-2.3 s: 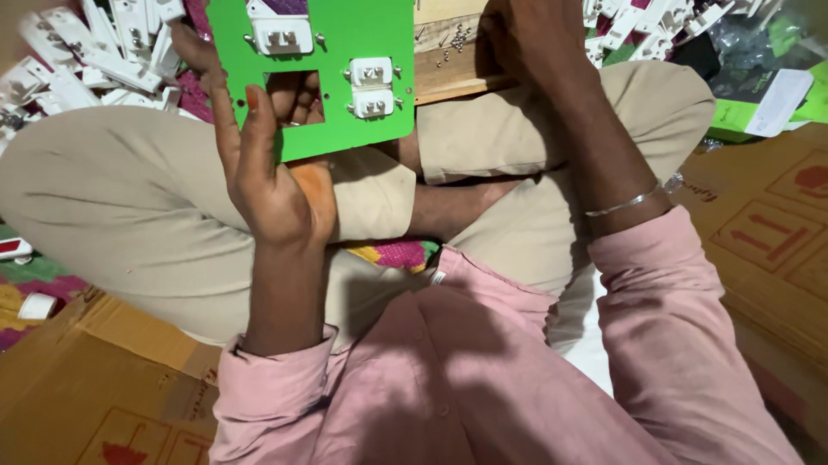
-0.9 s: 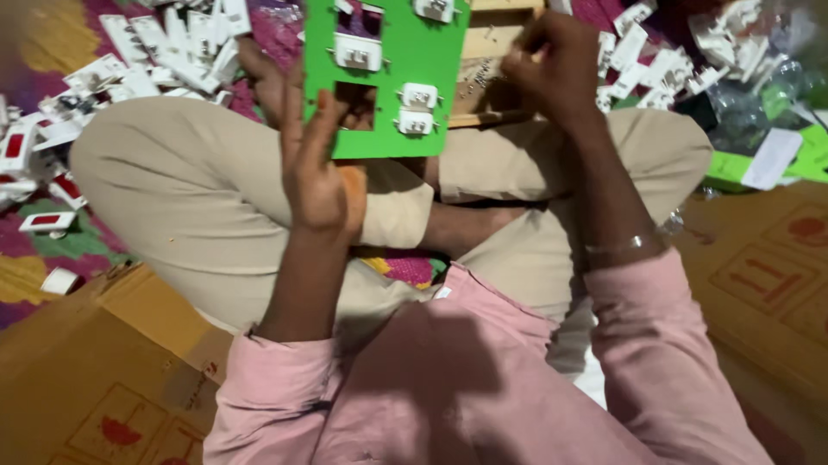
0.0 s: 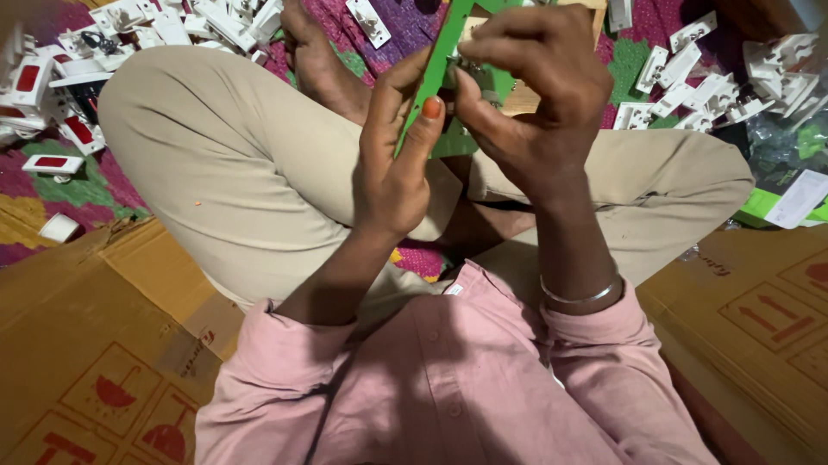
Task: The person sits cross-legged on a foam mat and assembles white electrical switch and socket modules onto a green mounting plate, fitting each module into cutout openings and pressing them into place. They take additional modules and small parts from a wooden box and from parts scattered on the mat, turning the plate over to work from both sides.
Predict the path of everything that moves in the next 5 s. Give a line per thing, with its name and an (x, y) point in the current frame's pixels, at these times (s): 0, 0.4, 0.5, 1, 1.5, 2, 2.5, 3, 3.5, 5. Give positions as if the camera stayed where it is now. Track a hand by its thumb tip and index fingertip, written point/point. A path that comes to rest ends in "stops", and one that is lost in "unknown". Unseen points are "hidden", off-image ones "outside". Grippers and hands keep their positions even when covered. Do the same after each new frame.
green mounting plate: (446, 75) (441, 72) (439, 72) (452, 77) (463, 79) (473, 82) (504, 50) (473, 61) (472, 55) (438, 42)
left hand: (433, 104)/(435, 61) (437, 108)/(434, 63) (438, 108)/(433, 61) (444, 109)/(441, 63) (455, 118)/(456, 72) (458, 125)/(453, 81) (434, 135)/(424, 90) (419, 123)/(404, 84) (424, 121)/(410, 78) (382, 88)/(363, 38)
right hand: (459, 72)/(477, 35) (454, 71)/(472, 50) (454, 69)/(474, 51) (472, 49)/(488, 28) (491, 56)/(519, 21) (489, 70)/(525, 13) (473, 99)/(518, 14) (455, 108)/(505, 11) (459, 89)/(498, 10) (663, 16)/(646, 30)

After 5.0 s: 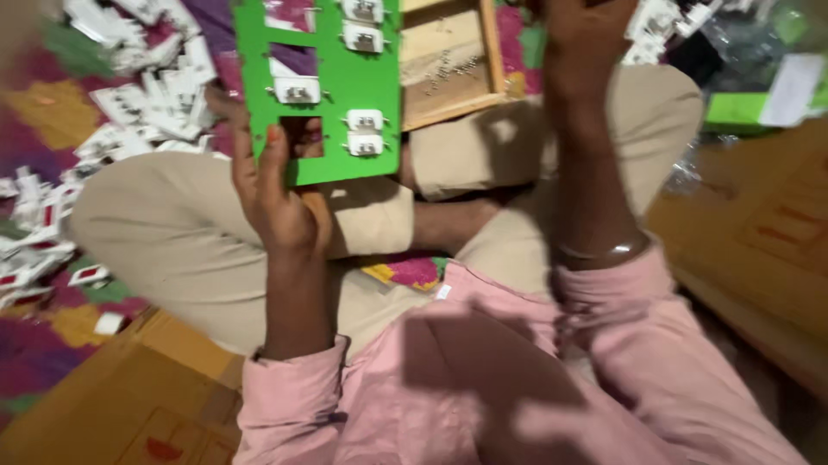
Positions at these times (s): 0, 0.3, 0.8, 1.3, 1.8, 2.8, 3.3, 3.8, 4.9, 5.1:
green mounting plate: (323, 75) (411, 67) (368, 70) (225, 55) (252, 57) (332, 82) (339, 87) (352, 88) stops
white rocker switch module: hidden hidden hidden hidden (577, 33) (385, 116) (395, 118) (401, 125) (395, 134) (392, 134)
left hand: (283, 132)/(261, 95) (378, 169)/(385, 133) (301, 130)/(330, 115) (183, 158)/(194, 131) (237, 151)/(248, 143) (307, 159)/(322, 144) (315, 161)/(322, 146) (314, 162)/(335, 151) (392, 169)/(371, 127) (388, 171)/(367, 133)
right hand: outside (560, 23)/(494, 61) (498, 68)/(477, 62) unknown

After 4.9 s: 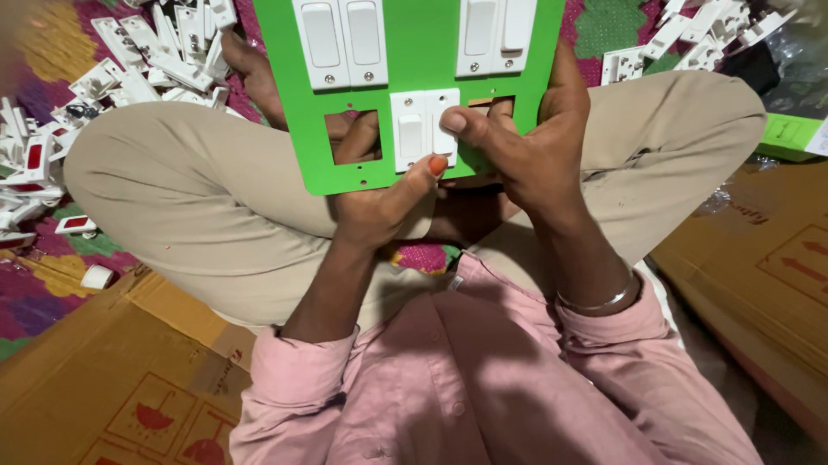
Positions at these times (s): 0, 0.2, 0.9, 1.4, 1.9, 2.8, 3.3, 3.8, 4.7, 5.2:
green mounting plate: (411, 75) (407, 73) (216, 45) (306, 73) (354, 90) (214, 69) (272, 71) (307, 86) (288, 85) (277, 79)
white rocker switch module: (444, 127) (439, 125) (275, 103) (359, 116) (399, 140) (285, 116) (335, 124) (352, 120) (335, 108) (337, 113)
small metal screw: hidden hidden hidden outside (388, 120) (264, 88) (321, 94) (341, 88) (321, 76) (323, 84)
left hand: (433, 162)/(418, 113) (427, 162)/(409, 118) (286, 132)/(226, 81) (359, 159)/(330, 107) (397, 181)/(374, 139) (301, 150)/(255, 105) (336, 157)/(303, 116) (349, 162)/(323, 105) (332, 148)/(309, 103) (326, 145)/(290, 94)
right hand: (451, 109)/(495, 46) (444, 113)/(485, 51) (469, 62)/(465, 51) outside (397, 127)/(398, 111) (503, 15)/(511, 5) unknown

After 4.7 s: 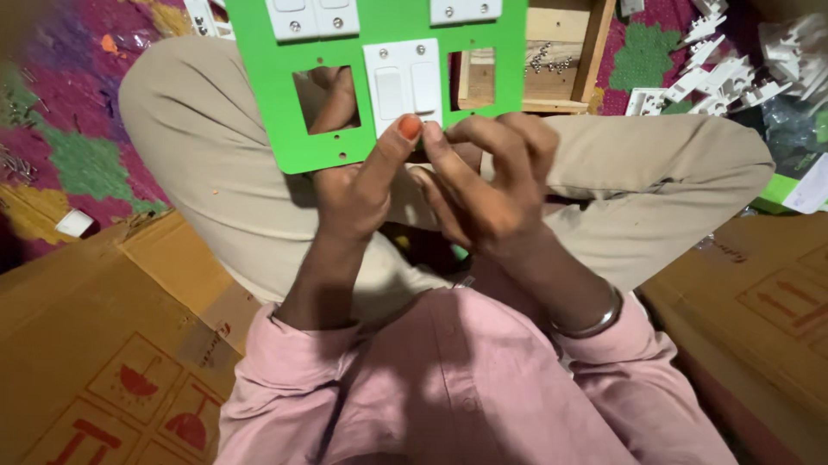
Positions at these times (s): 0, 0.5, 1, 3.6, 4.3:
green mounting plate: (386, 52) (374, 43) (386, 41) (454, 86) (469, 95)
white rocker switch module: (424, 84) (420, 90) (413, 102) (423, 78) (445, 88)
small metal screw: (420, 49) (415, 59) (413, 71) (394, 78) (420, 87)
small metal screw: (428, 121) (424, 128) (414, 138) (454, 78) hidden
left hand: (413, 122)/(397, 74) (407, 118)/(378, 62) (402, 131)/(380, 63) (389, 160)/(377, 82) (414, 164)/(405, 99)
right hand: (423, 159)/(433, 128) (414, 177)/(433, 133) (563, 40)/(568, 32) (595, 23)/(606, 39) (480, 97)/(488, 78)

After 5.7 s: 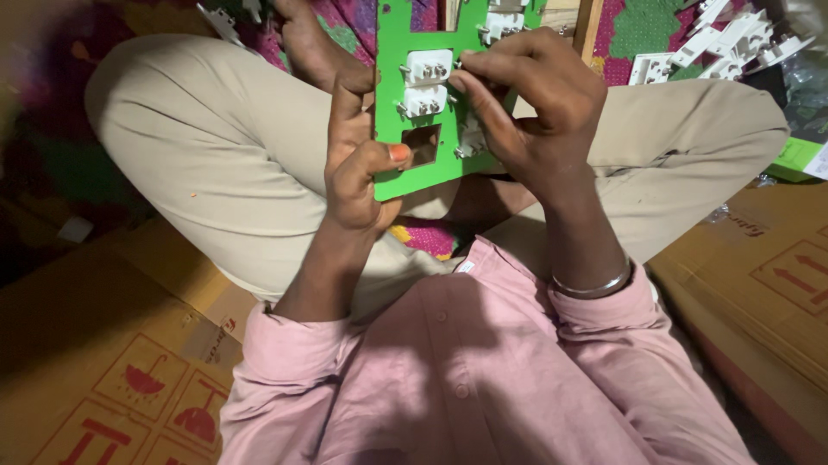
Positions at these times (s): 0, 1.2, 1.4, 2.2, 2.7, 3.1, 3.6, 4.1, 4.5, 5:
green mounting plate: (450, 78) (444, 55) (444, 55) (343, 38) (394, 44) (397, 38) (363, 29) (357, 38) (362, 34) (366, 31)
white rocker switch module: (430, 67) (414, 59) (413, 60) (313, 40) (364, 38) (372, 32) (367, 27) (362, 20) (365, 19) (369, 9)
small metal screw: (404, 70) (384, 62) (383, 63) (280, 49) (332, 45) (345, 37) hidden hidden hidden hidden
small metal screw: (458, 63) (445, 55) (446, 56) (349, 29) (398, 33) (402, 26) hidden hidden hidden hidden
left hand: (397, 152)/(388, 83) (377, 146)/(360, 49) (379, 146)/(367, 56) (316, 142)/(282, 53) (348, 130)/(319, 54) (350, 135)/(327, 51) (348, 138)/(324, 49) (348, 133)/(323, 46) (352, 128)/(333, 42) (359, 123)/(333, 34)
right hand: (455, 75)/(469, 55) (441, 102)/(467, 51) (439, 104)/(466, 54) (553, 28)/(552, 15) (524, 34)/(534, 31) (456, 64)/(463, 31) (347, 40)/outside (347, 32)/outside (357, 37)/(331, 3) (353, 29)/outside

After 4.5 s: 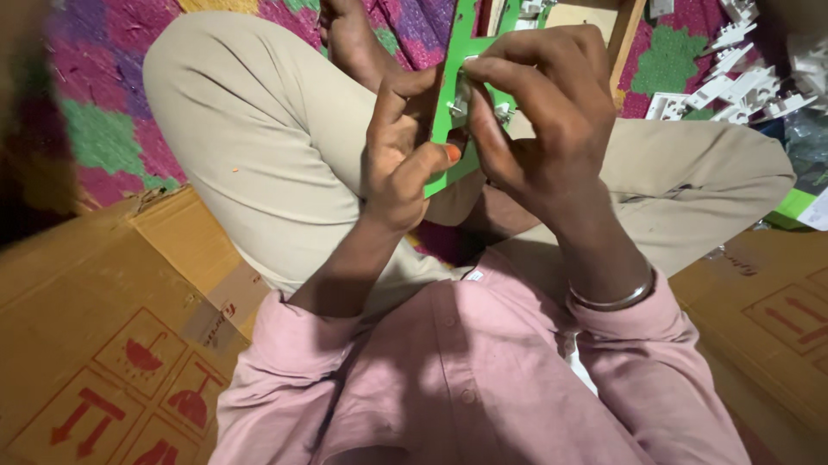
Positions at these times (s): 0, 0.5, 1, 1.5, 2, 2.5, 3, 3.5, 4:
green mounting plate: (466, 80) (470, 78) (466, 80) (464, 88) (464, 89) (473, 92) (481, 96) (483, 92) (500, 84)
white rocker switch module: (471, 70) (477, 63) (478, 64) (476, 70) (476, 71) (478, 76) (490, 90) stops
left hand: (440, 152)/(441, 83) (448, 148)/(444, 78) (446, 148)/(445, 78) (443, 155)/(444, 86) (439, 157)/(437, 90) (442, 155)/(444, 82) (452, 161)/(454, 95) stops
right hand: (480, 89)/(477, 67) (477, 83)/(487, 59) (476, 84)/(477, 56) (469, 76)/(485, 59) (459, 83)/(479, 67) (489, 61)/(493, 46) (500, 64)/(518, 32) (496, 71)/(520, 31) (487, 83)/(510, 35)

